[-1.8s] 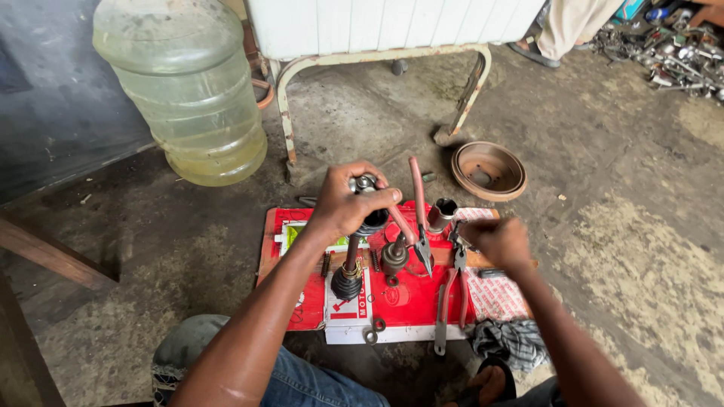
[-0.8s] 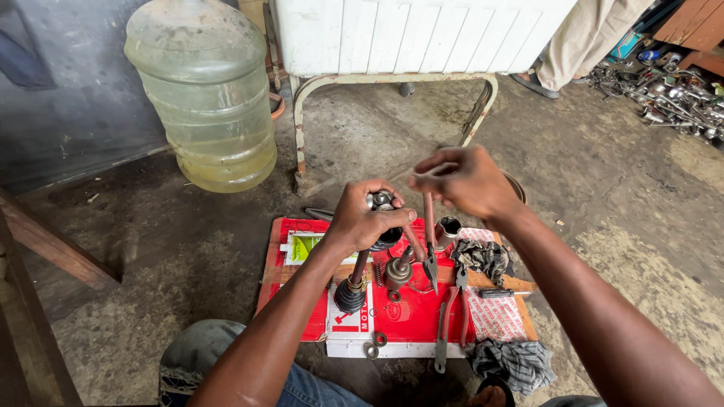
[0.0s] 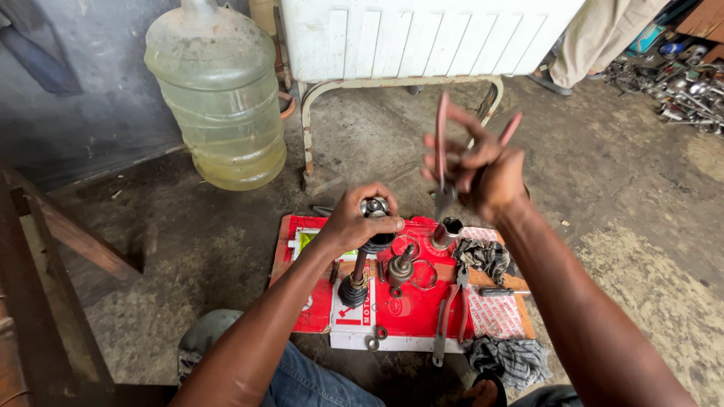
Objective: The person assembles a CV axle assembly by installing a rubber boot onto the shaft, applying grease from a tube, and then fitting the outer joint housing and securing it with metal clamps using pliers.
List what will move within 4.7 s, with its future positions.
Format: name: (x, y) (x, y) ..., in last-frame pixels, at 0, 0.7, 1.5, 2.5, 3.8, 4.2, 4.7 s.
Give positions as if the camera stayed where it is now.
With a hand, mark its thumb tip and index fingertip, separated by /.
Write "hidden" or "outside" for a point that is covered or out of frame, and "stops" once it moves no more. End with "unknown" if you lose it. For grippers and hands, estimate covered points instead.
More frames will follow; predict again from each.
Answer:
red-handled circlip pliers: (451, 175) (405, 155) (403, 152) (401, 153) (399, 156) (392, 158) (392, 160)
left hand: (401, 225)/(393, 212) (410, 238)/(404, 226) (411, 235)/(403, 225) (411, 232)/(403, 222) stops
right hand: (467, 160)/(448, 112) (432, 124)/(391, 70) (430, 124)/(392, 71) (418, 128)/(390, 71) (412, 147)/(390, 64) (398, 156)/(377, 75) (401, 162)/(372, 78)

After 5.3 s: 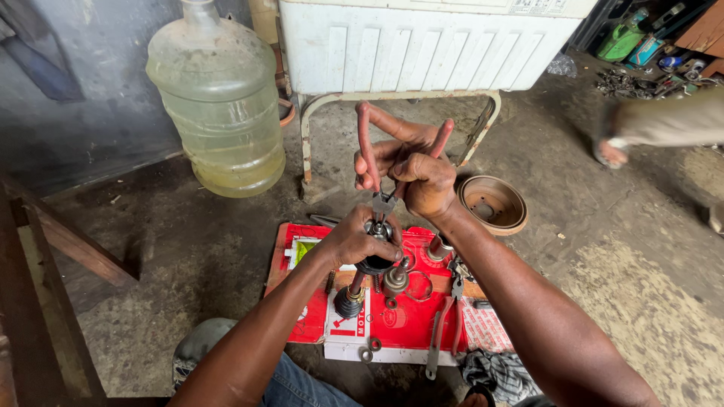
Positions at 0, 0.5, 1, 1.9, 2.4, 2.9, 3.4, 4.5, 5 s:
red-handled circlip pliers: (388, 180) (401, 171) (399, 172) (398, 174) (405, 172) (401, 171) (396, 174) (406, 170) (407, 167)
right hand: (411, 177)/(361, 110) (423, 164)/(377, 94) (419, 168)/(373, 95) (419, 168)/(368, 100) (421, 167)/(377, 97) (420, 167)/(380, 95) (414, 167)/(367, 104) (416, 169)/(390, 107) (402, 155)/(380, 125)

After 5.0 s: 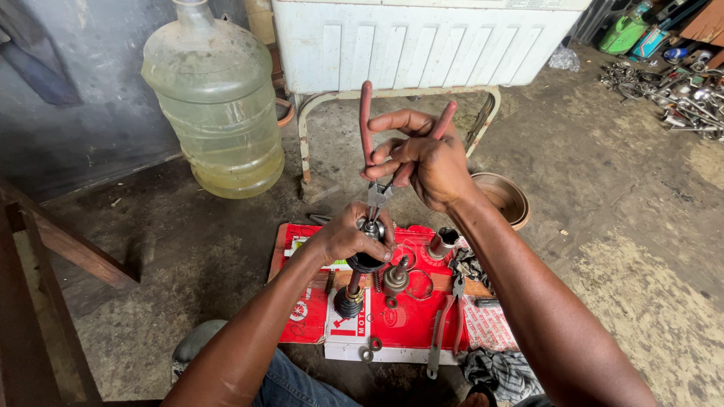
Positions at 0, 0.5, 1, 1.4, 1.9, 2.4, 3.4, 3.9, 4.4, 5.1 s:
CV axle shaft with black rubber boots: (358, 271) (360, 276) (348, 267) (342, 268) (342, 266) (319, 260) (369, 283) (363, 283) (362, 279) (367, 276)
red-handled circlip pliers: (387, 173) (373, 174) (446, 190) (470, 305) (466, 339) stops
left hand: (387, 257)/(387, 244) (390, 266)/(390, 252) (379, 234)/(376, 224) (366, 229)/(359, 216) (360, 218)/(347, 213) (239, 214)/(239, 218) (344, 310)/(354, 305) (359, 283)/(360, 231) (385, 233)/(386, 231) (393, 241)/(392, 233)
right hand: (398, 156)/(375, 126) (404, 157)/(398, 141) (482, 137)/(466, 135) (449, 294)/(460, 277) (404, 332)/(403, 309) (402, 276)/(399, 265) (369, 241)/(375, 223) (354, 236)/(372, 227) (394, 288)/(394, 280) (379, 324)/(382, 318)

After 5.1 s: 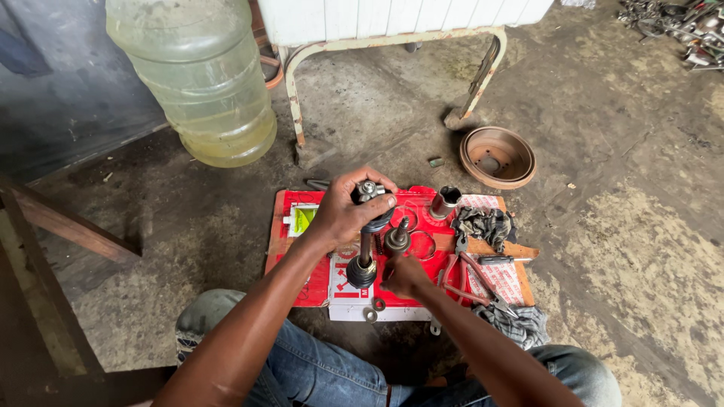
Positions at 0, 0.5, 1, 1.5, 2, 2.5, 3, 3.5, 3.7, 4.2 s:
red-handled circlip pliers: (483, 294) (483, 294) (483, 294) (483, 294) (479, 296) (475, 219) (415, 113) (391, 116) (388, 117) (382, 118)
thin metal circlip: hidden (402, 192) (383, 191) hidden hidden hidden hidden hidden hidden hidden
left hand: (392, 203)/(391, 194) (405, 213)/(398, 203) (404, 210)/(399, 201) (396, 197)/(395, 195) (390, 190)/(388, 191) (399, 195)/(396, 190) (401, 192)/(391, 194) (401, 196)/(392, 198) stops
right hand: (382, 287)/(384, 280) (420, 187)/(412, 178) (389, 189)/(390, 191) (464, 194)/(455, 196) (465, 309)/(460, 258) (478, 202)/(479, 157) (457, 69)/outside (427, 77)/outside (420, 79)/(429, 5) (410, 80)/(419, 9)

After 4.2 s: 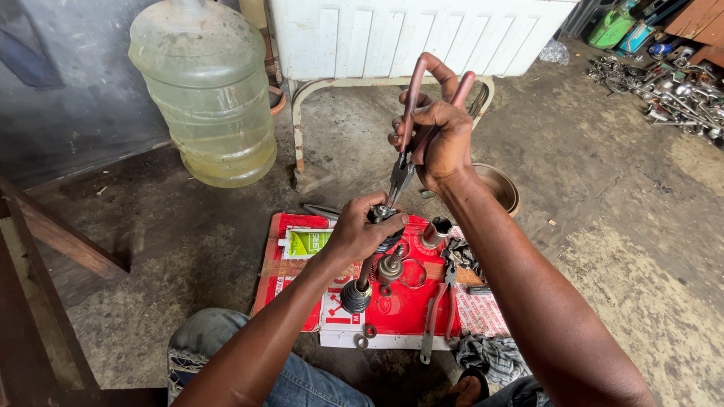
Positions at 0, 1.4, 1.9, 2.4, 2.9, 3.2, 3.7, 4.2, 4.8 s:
left hand: (407, 219)/(397, 220) (383, 212)/(389, 217) (385, 214)/(388, 219) (383, 212)/(385, 220) (384, 214)/(386, 219) (383, 213)/(388, 219) (384, 211)/(386, 218) (384, 213)/(387, 219) (379, 208)/(381, 217)
right hand: (420, 117)/(429, 59) (406, 106)/(402, 58) (406, 112)/(404, 59) (410, 120)/(413, 54) (410, 120)/(411, 57) (414, 120)/(413, 58) (419, 128)/(419, 54) (411, 128)/(406, 53) (416, 137)/(420, 49)

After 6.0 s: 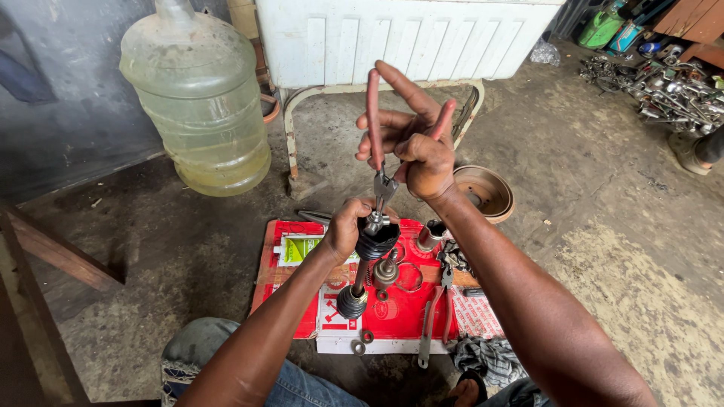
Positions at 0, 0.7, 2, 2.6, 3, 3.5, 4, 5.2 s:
red-handled circlip pliers: (389, 167) (402, 158) (395, 164) (480, 235) (486, 318) (494, 330) stops
small steel roller ring: (381, 295) (381, 295) (381, 295) (381, 295) (381, 295) (388, 289) (407, 215) (380, 220)
left hand: (365, 205)/(392, 215) (363, 210)/(390, 220) (364, 207)/(390, 218) (380, 221)/(381, 220) (379, 230)/(379, 222) (381, 238)/(380, 226) (387, 244)/(387, 215) (386, 240)/(389, 215)
right hand: (412, 159)/(384, 65) (420, 150)/(397, 106) (401, 150)/(406, 133) (469, 212)/(473, 221) (462, 306)/(465, 290) (391, 306)/(390, 305) (412, 232)/(405, 210) (418, 222)/(408, 204)

